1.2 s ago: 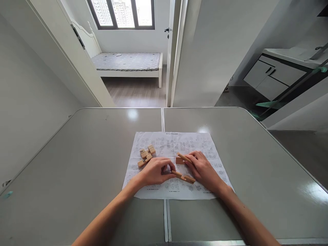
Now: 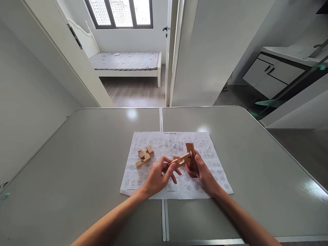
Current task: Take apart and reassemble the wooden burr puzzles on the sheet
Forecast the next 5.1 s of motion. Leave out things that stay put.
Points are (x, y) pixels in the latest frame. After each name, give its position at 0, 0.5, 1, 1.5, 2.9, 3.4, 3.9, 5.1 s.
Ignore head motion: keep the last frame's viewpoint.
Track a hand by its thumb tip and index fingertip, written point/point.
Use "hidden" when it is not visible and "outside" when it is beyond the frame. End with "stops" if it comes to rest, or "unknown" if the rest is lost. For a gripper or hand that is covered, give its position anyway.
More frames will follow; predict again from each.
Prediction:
dark wooden notched slat with black mark: (182, 160) (179, 163) (185, 163) (181, 161) (185, 183) (184, 195) (183, 187) (182, 180)
dark wooden slotted slat: (191, 156) (188, 159) (179, 164) (175, 161) (177, 177) (174, 186) (173, 177) (180, 169)
dark wooden slat: (176, 159) (176, 159) (176, 159) (176, 159) (189, 165) (189, 181) (183, 169) (174, 172)
left hand: (176, 164)/(171, 168) (178, 166)/(174, 170) (177, 167)/(173, 170) (172, 160)/(170, 164) (179, 167)/(176, 174) (180, 172)/(178, 181) (175, 165)/(177, 171) (179, 179)/(184, 160)
right hand: (195, 155)/(184, 156) (186, 165)/(184, 146) (179, 171)/(176, 152) (189, 161)/(187, 149) (192, 163)/(187, 171) (189, 179)/(184, 183) (187, 164)/(180, 164) (180, 165)/(181, 168)

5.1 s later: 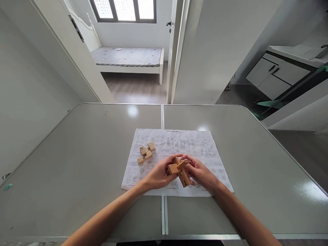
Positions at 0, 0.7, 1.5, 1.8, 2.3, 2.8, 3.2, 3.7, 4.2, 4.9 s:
dark wooden notched slat with black mark: (183, 176) (176, 174) (176, 173) (176, 170) (196, 142) (208, 138) (209, 138) stops
dark wooden slotted slat: (181, 165) (180, 165) (180, 165) (177, 163) (196, 142) (208, 141) (209, 141) stops
dark wooden slat: (175, 168) (173, 166) (170, 169) (170, 166) (195, 143) (208, 140) (209, 141) (211, 140) stops
light wooden notched block: (145, 158) (145, 158) (145, 158) (145, 158) (145, 158) (145, 158) (145, 158) hidden hidden (154, 154)
left hand: (180, 175)/(185, 157) (185, 188)/(179, 153) (187, 185)/(173, 150) (185, 180)/(172, 148) (176, 162)/(170, 147) (175, 164)/(176, 159) (174, 164)/(176, 162) (160, 151)/(154, 139) (162, 155)/(155, 139) (156, 163)/(154, 139)
right hand: (181, 161)/(182, 165) (181, 162)/(181, 166) (180, 164)/(180, 164) (181, 164)/(181, 167) (197, 148)/(197, 147) (207, 143)/(210, 141) (210, 142)/(210, 141) (195, 149)/(198, 151) (192, 152)/(193, 153) (190, 153)/(190, 156)

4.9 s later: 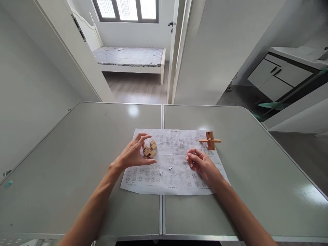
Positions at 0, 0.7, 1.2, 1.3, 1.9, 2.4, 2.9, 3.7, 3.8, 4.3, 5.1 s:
light wooden notched block: (152, 154) (164, 163) (163, 162) (163, 162) (174, 150) (172, 154) (170, 161) (171, 157) (172, 157) (168, 145) (172, 153)
light wooden notched block with black mark: (147, 152) (159, 153) (160, 152) (160, 152) (158, 151) (157, 143) (165, 151) (179, 146) (180, 146) (183, 144) (173, 155)
light wooden notched block: (153, 145) (164, 152) stops
left hand: (155, 162)/(153, 138) (161, 164)/(161, 145) (157, 148)/(158, 143) (156, 147)/(158, 143) (160, 160)/(160, 145) (160, 150)/(156, 138) (168, 159)/(167, 144) (164, 150)/(166, 171) (165, 151)/(168, 169) (166, 150)/(171, 156) (173, 160)/(172, 165)
right hand: (188, 153)/(189, 157) (182, 160)/(183, 161) (168, 167)/(168, 164) (169, 166)/(168, 164) (179, 153)/(178, 150) (179, 157)/(177, 154) (176, 163)/(174, 158) (177, 159)/(177, 155) (177, 159)/(177, 154) (186, 148)/(182, 145) (180, 155)/(177, 149)

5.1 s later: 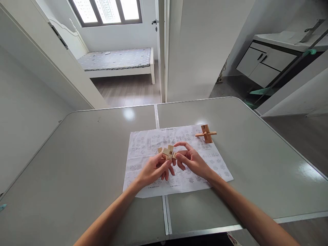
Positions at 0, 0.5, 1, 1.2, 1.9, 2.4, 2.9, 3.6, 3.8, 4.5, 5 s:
light wooden notched block: (169, 153) (171, 155) (173, 159) (172, 163) (171, 169) (171, 172) (173, 166) (170, 163) (154, 147) (158, 147) (165, 155)
light wooden notched block with black mark: (170, 155) (170, 156) (171, 158) (171, 161) (170, 162) (170, 164) (170, 163) (168, 158) (152, 146) (156, 146) (164, 152)
light wooden notched block: (160, 150) (160, 150) (160, 150) (160, 150) (160, 150) (160, 150) (160, 150) (160, 150) (160, 150) (167, 157) (172, 157)
left hand: (171, 160)/(171, 165) (173, 164)/(172, 165) (175, 168)/(173, 167) (172, 165)/(170, 166) (172, 162)/(170, 168) (171, 164)/(164, 173) (177, 174)/(172, 158) (176, 173)/(168, 155) (164, 155)/(156, 146) (166, 155)/(158, 143) (173, 167)/(165, 148)
right hand: (177, 154)/(174, 148) (178, 153)/(171, 150) (177, 152)/(174, 157) (176, 156)/(173, 159) (174, 162)/(173, 163) (174, 163)/(177, 168) (174, 159)/(177, 166) (177, 152)/(174, 160) (174, 155)/(173, 156) (169, 165)/(169, 160) (175, 157)/(174, 151)

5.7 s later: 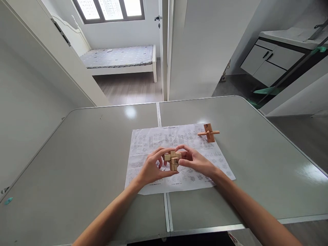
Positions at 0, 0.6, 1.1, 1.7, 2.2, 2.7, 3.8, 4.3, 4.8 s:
light wooden notched block: (173, 161) (171, 159) (172, 158) (192, 133) stops
light wooden notched block with black mark: (172, 156) (168, 158) (170, 156) (192, 132) stops
light wooden notched block: (175, 163) (174, 157) (174, 156) (192, 136) stops
left hand: (178, 173)/(175, 151) (177, 171)/(174, 150) (176, 169)/(172, 146) (167, 151)/(166, 146) (167, 151)/(166, 147) (167, 151)/(167, 149) stops
right hand: (177, 160)/(174, 154) (177, 156)/(179, 164) (178, 153)/(182, 166) (192, 135)/(192, 139) (193, 133)/(193, 138) (181, 145)/(183, 149) stops

